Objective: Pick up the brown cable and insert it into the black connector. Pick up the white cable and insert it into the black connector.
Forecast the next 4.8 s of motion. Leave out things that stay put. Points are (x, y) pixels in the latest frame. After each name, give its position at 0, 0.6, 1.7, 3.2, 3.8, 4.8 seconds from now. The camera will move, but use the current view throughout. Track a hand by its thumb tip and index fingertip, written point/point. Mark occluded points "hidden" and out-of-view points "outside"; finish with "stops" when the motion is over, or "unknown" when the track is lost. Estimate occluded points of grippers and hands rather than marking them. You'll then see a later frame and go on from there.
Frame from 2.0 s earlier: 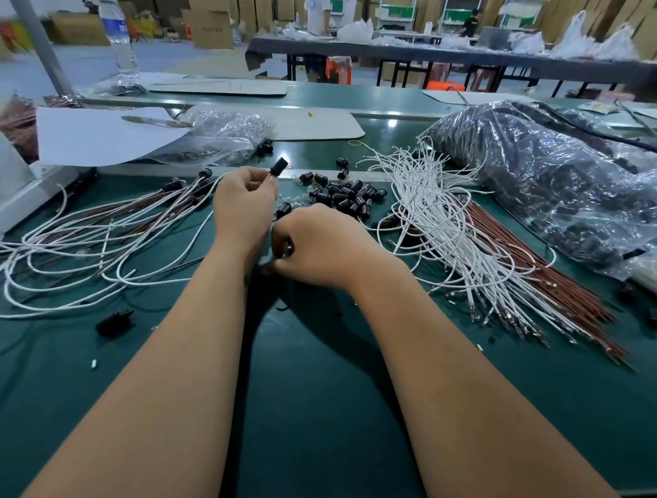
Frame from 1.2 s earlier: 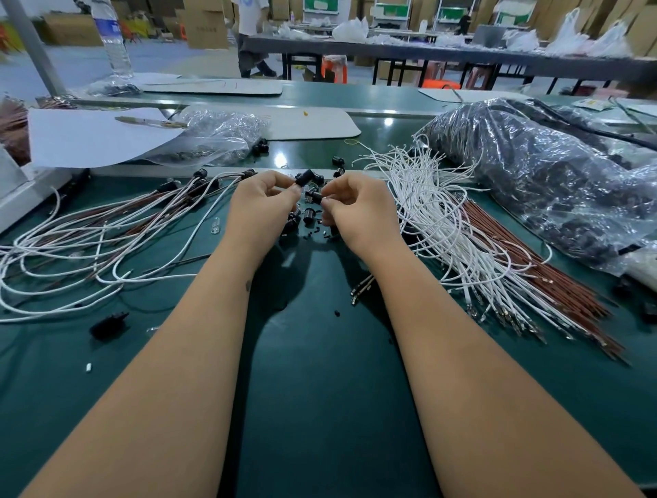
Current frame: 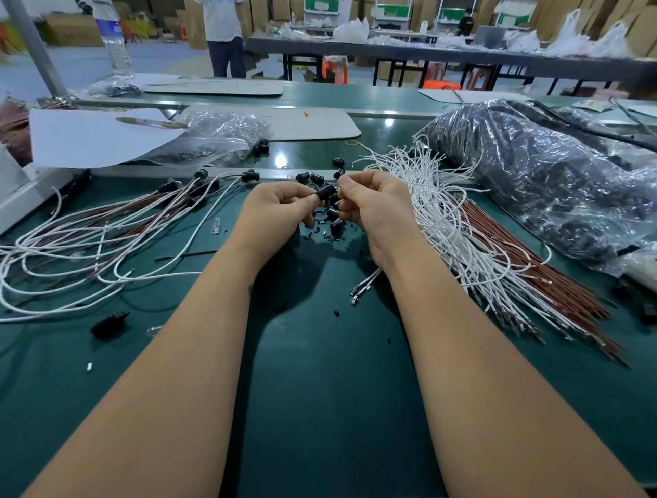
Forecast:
black connector with white and brown cables: (326, 192) (326, 195) (324, 203) (356, 168) (214, 203) (232, 208)
left hand: (316, 196)/(323, 201) (316, 196)/(321, 200) (317, 208)/(320, 211) (309, 193)/(324, 197) (108, 153)/(119, 162) (325, 207)/(333, 169)
right hand: (339, 181)/(340, 182) (340, 183)/(339, 188) (332, 189)/(338, 201) (367, 171)/(372, 168) (332, 188)/(330, 178) (441, 203)/(438, 184)

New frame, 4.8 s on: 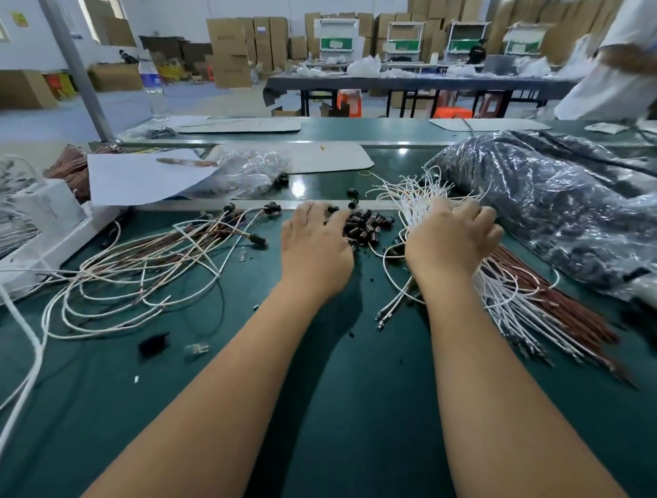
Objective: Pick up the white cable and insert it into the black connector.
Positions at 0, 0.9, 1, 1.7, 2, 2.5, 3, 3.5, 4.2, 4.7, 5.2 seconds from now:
black connector: hidden hidden hidden hidden hidden hidden hidden hidden (315, 211) (322, 215) (337, 224)
white cable: hidden hidden hidden (459, 231) (467, 223) (462, 225) (469, 228) (478, 230) stops
left hand: (338, 237)/(344, 204) (344, 238)/(364, 233) (339, 235)/(360, 222) (338, 222)/(349, 173) (330, 206)/(340, 220) (332, 216)/(337, 223) (325, 214)/(320, 223) (318, 229)/(322, 220) (321, 222)/(317, 205) (323, 225)/(324, 208) (332, 221)/(332, 223)
right hand: (444, 233)/(442, 215) (426, 225)/(424, 219) (432, 216)/(425, 224) (407, 195)/(396, 197) (405, 192)/(396, 191) (368, 218)/(352, 201) (346, 219)/(339, 219) (370, 222)/(362, 223) (356, 215)/(349, 213) (356, 225)/(345, 222) (358, 228)/(343, 221)

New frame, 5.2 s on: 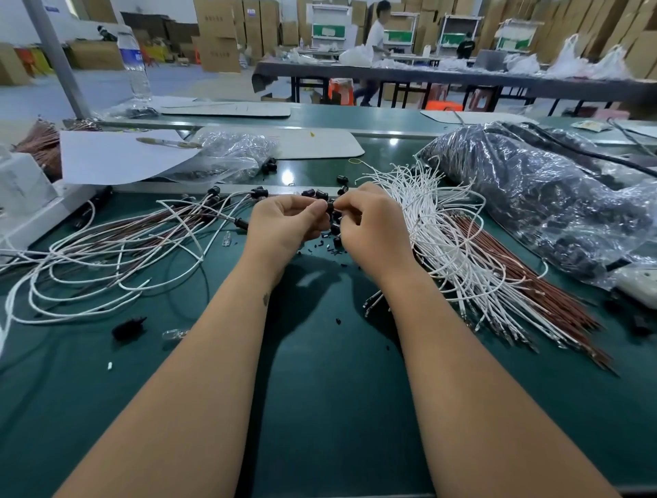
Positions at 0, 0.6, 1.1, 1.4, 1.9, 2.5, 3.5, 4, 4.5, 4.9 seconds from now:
black connector: (328, 207) (324, 213) (358, 196) (352, 194) (345, 206) (318, 204) (322, 198) (329, 200) (337, 202) (333, 207)
white cable: (471, 216) (305, 205) (300, 202) (299, 209) (212, 252) (176, 277) (177, 283) stops
left hand: (323, 203)/(324, 205) (288, 188)/(297, 203) (255, 197)/(261, 165) (274, 188)/(284, 195) (286, 202)/(300, 194) (304, 203)/(309, 209) (308, 200)/(314, 196) (315, 203)/(319, 202) (324, 203)/(326, 206) (323, 207)/(326, 211)
right hand: (350, 211)/(335, 205) (334, 209)/(333, 208) (360, 197)/(359, 194) (357, 196)/(354, 193) (353, 203)/(347, 200) (338, 215)/(339, 204) (346, 196)/(340, 194) (346, 195)/(341, 199) (349, 193)/(347, 201) (345, 198)/(342, 206)

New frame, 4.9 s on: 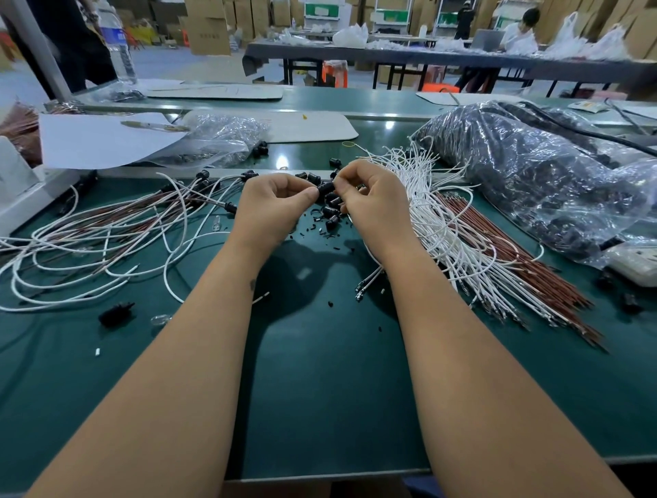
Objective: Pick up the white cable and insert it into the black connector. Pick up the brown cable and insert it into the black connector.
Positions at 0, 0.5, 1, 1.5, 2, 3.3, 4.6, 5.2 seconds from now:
black connector: (325, 189) (328, 185) (332, 183) (370, 210) (376, 217) (317, 177) (324, 185) (325, 186)
white cable: (165, 269) (176, 264) (191, 258) (198, 251) (201, 250) (181, 253) (172, 237) (170, 238)
brown cable: hidden hidden hidden hidden hidden (386, 175) (407, 160) (406, 154)
left hand: (315, 189)/(317, 192) (320, 184)/(318, 189) (326, 184)/(333, 186) (361, 209)/(360, 215) (367, 213)/(366, 218) (305, 177)/(305, 178) (314, 189)/(319, 186) (315, 188)/(319, 186)
right hand: (337, 180)/(334, 188) (343, 180)/(339, 188) (339, 179)/(333, 180) (497, 202)/(488, 202) (495, 220)/(487, 222) (314, 196)/(313, 198) (368, 167)/(366, 168) (359, 172)/(358, 170)

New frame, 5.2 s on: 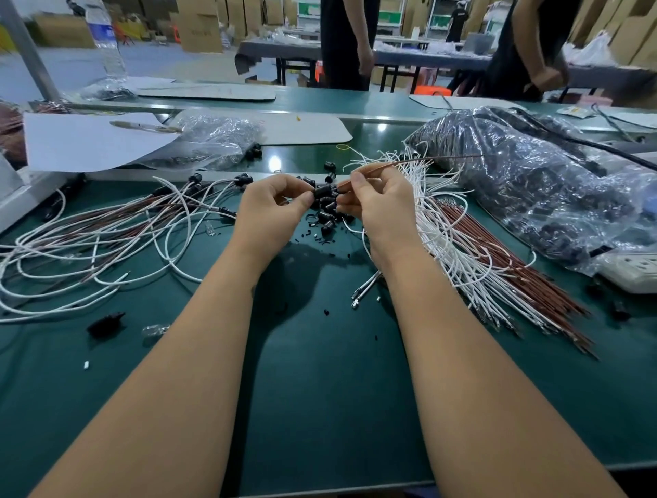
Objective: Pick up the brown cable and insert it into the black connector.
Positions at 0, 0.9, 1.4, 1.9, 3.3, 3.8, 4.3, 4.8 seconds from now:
white cable: (162, 244) (183, 242) (182, 238) (183, 237) (159, 240) stops
brown cable: (402, 161) (355, 177) (336, 184) (310, 195) (219, 250) (216, 248) (218, 247) (220, 242)
left hand: (311, 194)/(315, 192) (298, 197)/(299, 198) (309, 190)/(303, 199) (307, 201)/(310, 201) (307, 191)/(307, 196) (309, 195)/(315, 198) stops
right hand: (355, 178)/(355, 176) (336, 183)/(333, 187) (332, 184)/(330, 185) (328, 185)/(324, 184) (340, 182)/(337, 181) (346, 191)/(343, 190) (346, 182)/(344, 179) (345, 181)/(342, 180)

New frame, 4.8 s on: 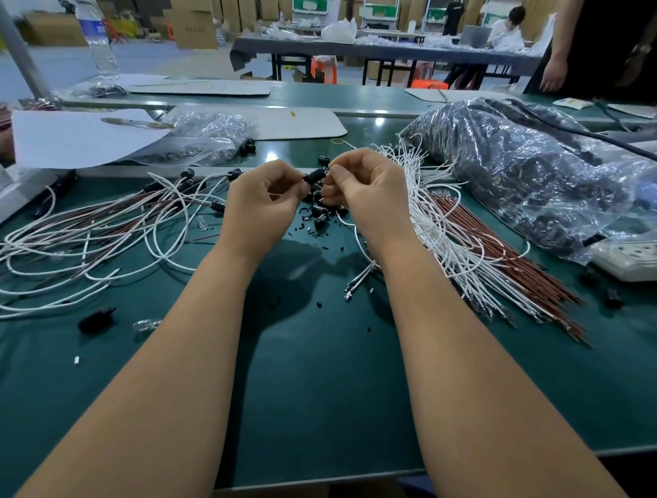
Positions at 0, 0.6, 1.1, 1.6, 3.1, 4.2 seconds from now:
black connector: (314, 177) (314, 173) (312, 175) (312, 176) (285, 170) (289, 159)
white cable: (147, 236) (146, 237) (145, 236) (147, 239) (142, 241) (187, 211)
brown cable: (209, 237) (208, 240) (203, 246) (194, 252) (185, 262) hidden
small clear bulb: hidden hidden hidden hidden (308, 196) (308, 162)
left hand: (306, 188)/(306, 192) (305, 184)/(303, 190) (306, 188)/(309, 190) (302, 191)/(311, 192) (279, 177)/(286, 187) (284, 168)/(294, 169)
right hand: (335, 174)/(331, 172) (336, 179)/(324, 172) (313, 180)/(313, 179) (325, 177)/(322, 176) (310, 198)/(308, 189) (317, 161)/(309, 158)

